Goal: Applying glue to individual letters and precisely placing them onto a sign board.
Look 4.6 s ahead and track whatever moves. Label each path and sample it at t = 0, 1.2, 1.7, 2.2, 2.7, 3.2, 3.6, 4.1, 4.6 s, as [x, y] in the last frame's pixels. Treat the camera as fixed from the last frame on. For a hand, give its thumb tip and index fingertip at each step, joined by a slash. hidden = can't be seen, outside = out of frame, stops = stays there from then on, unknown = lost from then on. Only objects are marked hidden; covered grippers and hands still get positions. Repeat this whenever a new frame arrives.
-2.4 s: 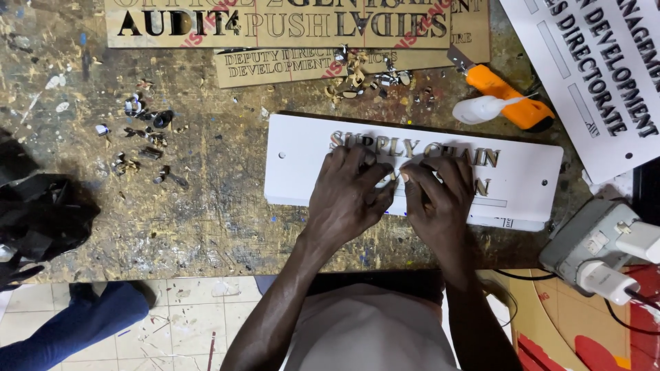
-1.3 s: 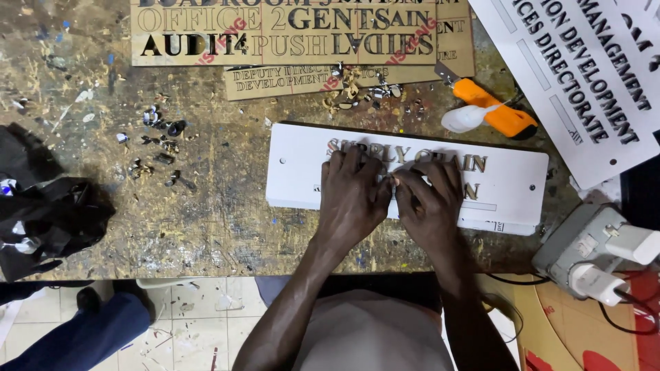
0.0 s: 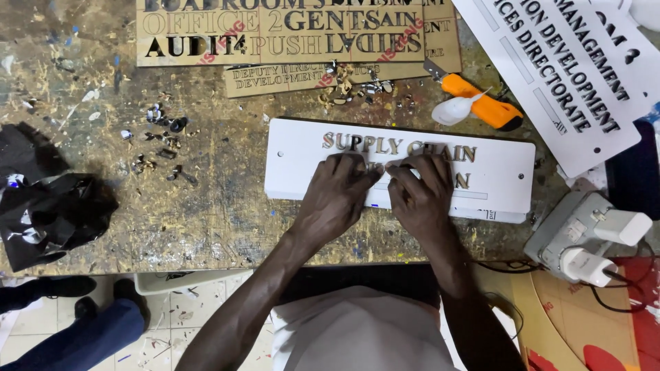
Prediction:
left hand: [368, 188]/[380, 176] [380, 181]/[377, 171] [380, 180]/[377, 165] [379, 190]/[380, 172] stops
right hand: [401, 171]/[387, 171] [401, 171]/[387, 169] [401, 170]/[387, 171] [402, 171]/[387, 170] [404, 176]/[390, 173] [398, 185]/[386, 185] [400, 189]/[384, 184] [398, 190]/[382, 183] [395, 187]/[381, 182]

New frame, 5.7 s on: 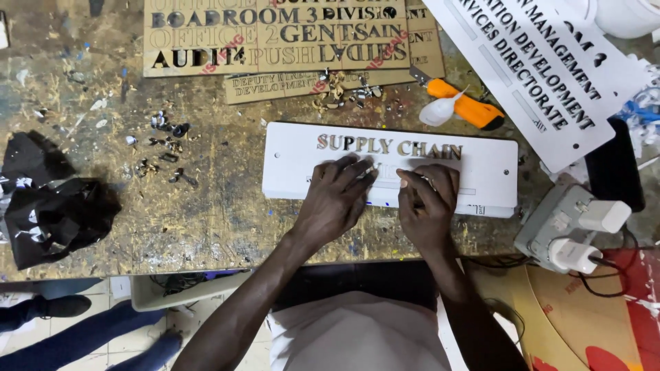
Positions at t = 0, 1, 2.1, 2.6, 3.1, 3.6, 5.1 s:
small translucent glue bottle: [438, 111] [438, 111] [438, 111] [438, 111] [438, 111] [438, 111] [453, 185]
gold letter I: hidden [412, 184] [384, 193] [375, 182] [385, 179] [369, 185] [375, 178]
left hand: [366, 191]/[376, 178] [398, 189]/[411, 176] [374, 203]/[373, 191] [370, 190]/[372, 191] [381, 185]/[388, 171] [368, 193]/[370, 174] [371, 193]/[374, 177]
right hand: [409, 180]/[398, 171] [461, 187]/[451, 188] [390, 195]/[395, 186] [378, 188]/[383, 177] [386, 180]/[391, 162] [458, 136]/[479, 107] [460, 189]/[463, 179]

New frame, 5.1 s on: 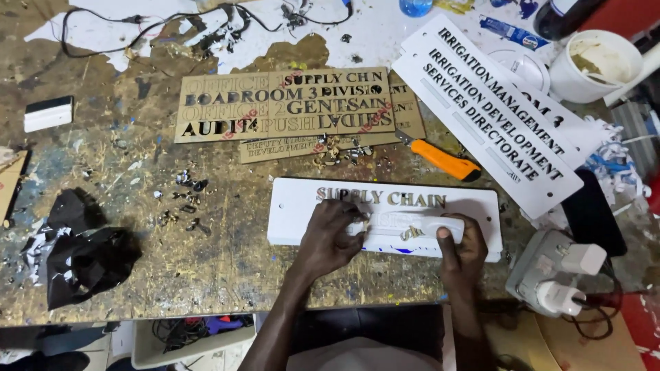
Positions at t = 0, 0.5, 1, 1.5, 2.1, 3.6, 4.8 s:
small translucent glue bottle: [439, 228] [444, 228] [439, 228] [436, 227] [436, 227] [435, 231] [455, 210]
right hand: [445, 231]/[448, 222] [443, 233]/[450, 223] [436, 232]/[443, 222] [435, 229]/[441, 219] [434, 228]/[440, 219] [433, 228]/[439, 222] [452, 219]/[475, 208]

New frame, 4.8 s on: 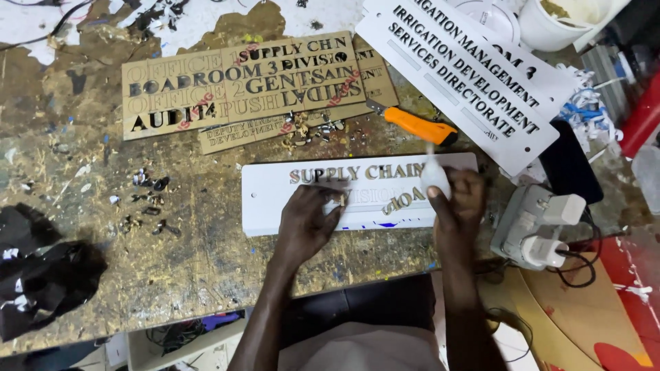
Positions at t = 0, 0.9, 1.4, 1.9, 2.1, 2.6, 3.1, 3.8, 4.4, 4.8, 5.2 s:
small translucent glue bottle: [434, 179] [395, 139] stops
gold letter I: [341, 201] [358, 203] [358, 209] [357, 206] [358, 207] [360, 192] [354, 193] stops
left hand: [342, 208]/[341, 198] [358, 215]/[356, 206] [363, 220]/[358, 205] [360, 215]/[351, 198] [361, 217]/[352, 197] [352, 206]/[351, 190] [350, 204]/[349, 188] [347, 205]/[346, 187] stops
right hand: [432, 189]/[455, 175] [370, 213]/[362, 195] [369, 212]/[359, 200] [364, 220]/[358, 206] [365, 220]/[360, 208] [365, 202]/[361, 192] [360, 199]/[354, 189] [359, 202]/[353, 188] stops

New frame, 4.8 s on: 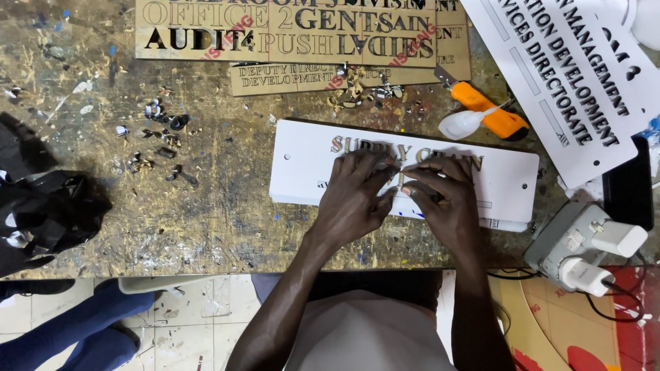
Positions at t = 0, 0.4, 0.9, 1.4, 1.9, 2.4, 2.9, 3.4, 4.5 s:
left hand: [392, 192]/[395, 173] [392, 193]/[395, 174] [392, 192]/[395, 174] [392, 193]/[393, 173] [392, 192]/[394, 173] [396, 189]/[396, 172] [396, 189]/[397, 172] [385, 194]/[395, 183] [385, 195]/[394, 189]

